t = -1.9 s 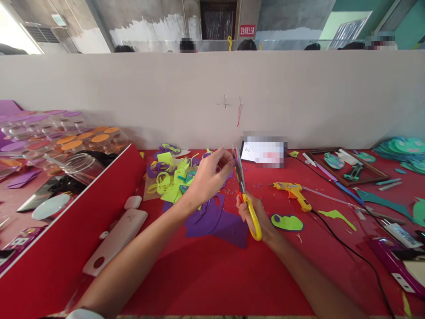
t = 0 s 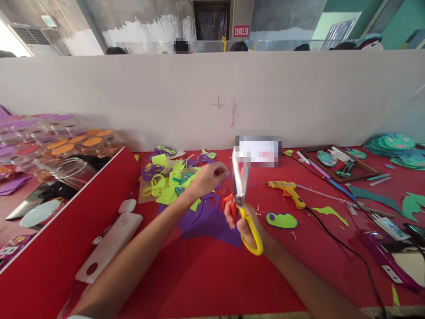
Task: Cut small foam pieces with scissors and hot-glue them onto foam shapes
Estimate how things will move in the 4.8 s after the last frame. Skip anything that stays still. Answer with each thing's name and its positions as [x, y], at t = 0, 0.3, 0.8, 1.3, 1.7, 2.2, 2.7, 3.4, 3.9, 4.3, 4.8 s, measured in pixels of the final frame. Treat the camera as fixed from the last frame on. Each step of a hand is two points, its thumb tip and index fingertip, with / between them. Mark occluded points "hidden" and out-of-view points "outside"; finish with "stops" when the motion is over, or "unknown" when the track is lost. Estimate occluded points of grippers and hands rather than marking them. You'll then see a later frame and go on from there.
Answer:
yellow and orange scissors: [242, 208] [227, 241] [233, 226] [243, 195] [244, 195] [241, 194] stops
tiny foam piece: [228, 173] [259, 212] [258, 211] hidden hidden hidden hidden hidden hidden hidden hidden
orange pen: hidden hidden hidden hidden hidden hidden [195, 185] [199, 181] [208, 196] stops
left hand: [228, 175]/[227, 179] [264, 207]/[262, 210] [255, 187]/[252, 188] [203, 176]/[204, 178] [196, 176]/[200, 179] [183, 182]/[192, 172] [179, 175]/[187, 167] [199, 175]/[196, 185] [180, 175]/[182, 172] [159, 163]/[164, 167] [175, 176]/[186, 170]
right hand: [240, 222]/[230, 219] [223, 273]/[223, 241] [226, 247]/[223, 233] [233, 199]/[235, 205] [244, 186]/[235, 202] [242, 188]/[232, 204] stops

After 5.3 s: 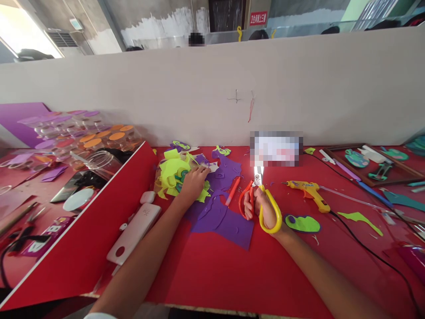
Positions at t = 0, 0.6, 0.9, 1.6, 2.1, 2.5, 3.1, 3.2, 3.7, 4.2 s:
yellow and orange scissors: [260, 190] [258, 191] [263, 191] [244, 191] [244, 191] [243, 192] [242, 193] stops
bunch of lime green foam scraps: [178, 175] [180, 174] [183, 174] [186, 172] [195, 175] [196, 175] [198, 178] [198, 178] stops
large cream foam sheet: [210, 167] [201, 157] [198, 155] [204, 158] [211, 159] [211, 160] [213, 162] [213, 162] [213, 160] [210, 155]
left hand: [203, 176]/[210, 173] [193, 160]/[192, 167] [194, 160]/[192, 167] [199, 160]/[202, 157] [209, 166]/[210, 161] [208, 166]/[210, 159] [212, 170]/[213, 155] stops
right hand: [259, 187]/[249, 203] [255, 191]/[248, 205] [252, 190]/[256, 197] [242, 200]/[252, 199] [241, 200]/[252, 201] [240, 203]/[253, 203] [240, 204]/[253, 205] stops

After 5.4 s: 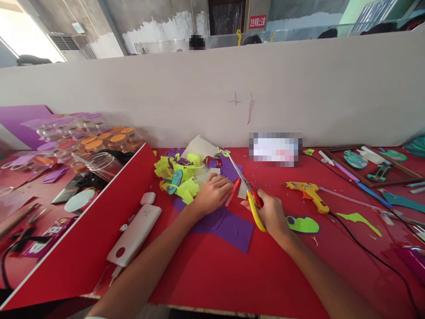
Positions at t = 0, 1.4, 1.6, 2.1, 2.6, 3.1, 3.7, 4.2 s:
small cream foam cutout: [214, 175] [227, 148] [227, 149] [230, 152] [233, 147] [235, 150] [233, 150] [238, 157]
left hand: [231, 190]/[233, 190] [227, 149]/[223, 157] [228, 148]/[229, 156] [234, 149]/[227, 157] [233, 152]/[229, 161] [235, 157]/[229, 166] [232, 154]/[227, 165] [236, 160]/[229, 170]
right hand: [242, 198]/[258, 205] [245, 199]/[250, 203] [247, 198]/[250, 204] [248, 198]/[245, 203] [245, 202]/[243, 207] [243, 201]/[247, 208] [242, 203]/[253, 210] [243, 202]/[249, 209]

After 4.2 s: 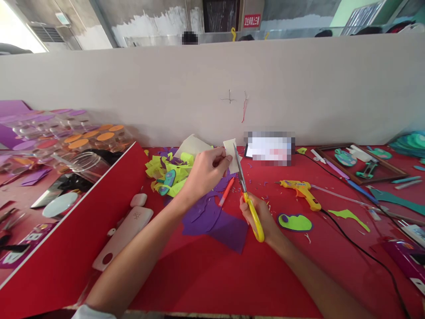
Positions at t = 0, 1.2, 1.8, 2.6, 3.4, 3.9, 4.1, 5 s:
small cream foam cutout: [232, 156] [235, 162] [229, 155] [231, 158] [224, 153] [233, 158] [232, 158] [221, 184]
left hand: [230, 159]/[223, 170] [233, 164]/[227, 174] [228, 157]/[223, 161] [224, 157]/[215, 170] [218, 154]/[220, 157] [228, 159]/[226, 164] [227, 159]/[226, 165] [224, 184]/[222, 185]

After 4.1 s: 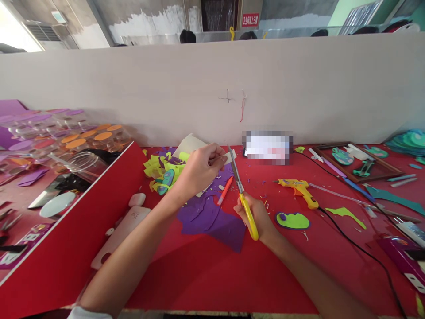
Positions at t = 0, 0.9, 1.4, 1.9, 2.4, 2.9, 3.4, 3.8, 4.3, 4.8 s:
small cream foam cutout: [229, 157] [219, 184] [232, 158] [237, 163] [235, 160] [233, 160] [229, 158] [226, 154] [229, 155] [234, 161]
left hand: [225, 159]/[224, 164] [222, 183]/[220, 184] [232, 159]/[230, 168] [236, 164]/[235, 173] [233, 161]/[233, 169] [229, 159]/[229, 166] [232, 158]/[228, 166] [229, 154]/[224, 158] [231, 156]/[228, 159] [233, 160]/[231, 167]
right hand: [231, 204]/[242, 209] [238, 198]/[246, 208] [242, 196]/[238, 200] [239, 199]/[238, 203] [239, 199]/[243, 207] [238, 200]/[243, 208] [238, 200]/[243, 209] [236, 202]/[243, 209] [236, 201]/[235, 201] [237, 200]/[240, 205]

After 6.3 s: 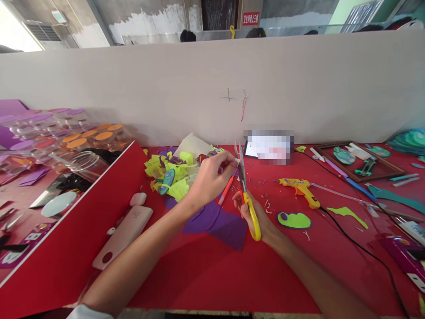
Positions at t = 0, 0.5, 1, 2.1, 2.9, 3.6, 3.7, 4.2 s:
small cream foam cutout: [236, 161] [235, 160] [236, 160] [233, 160] [231, 158] [226, 157] [226, 157] [232, 154]
left hand: [235, 162]/[234, 170] [234, 161]/[232, 169] [234, 162]/[233, 169] [231, 160]/[231, 167] [231, 158]/[229, 164] [228, 158]/[223, 163] [227, 158]/[222, 163] [231, 157]/[231, 154]
right hand: [237, 200]/[235, 201] [240, 198]/[242, 204] [238, 200]/[236, 202] [238, 200]/[242, 207] [237, 201]/[243, 208] [237, 200]/[243, 207] [238, 200]/[243, 207] [239, 199]/[240, 204]

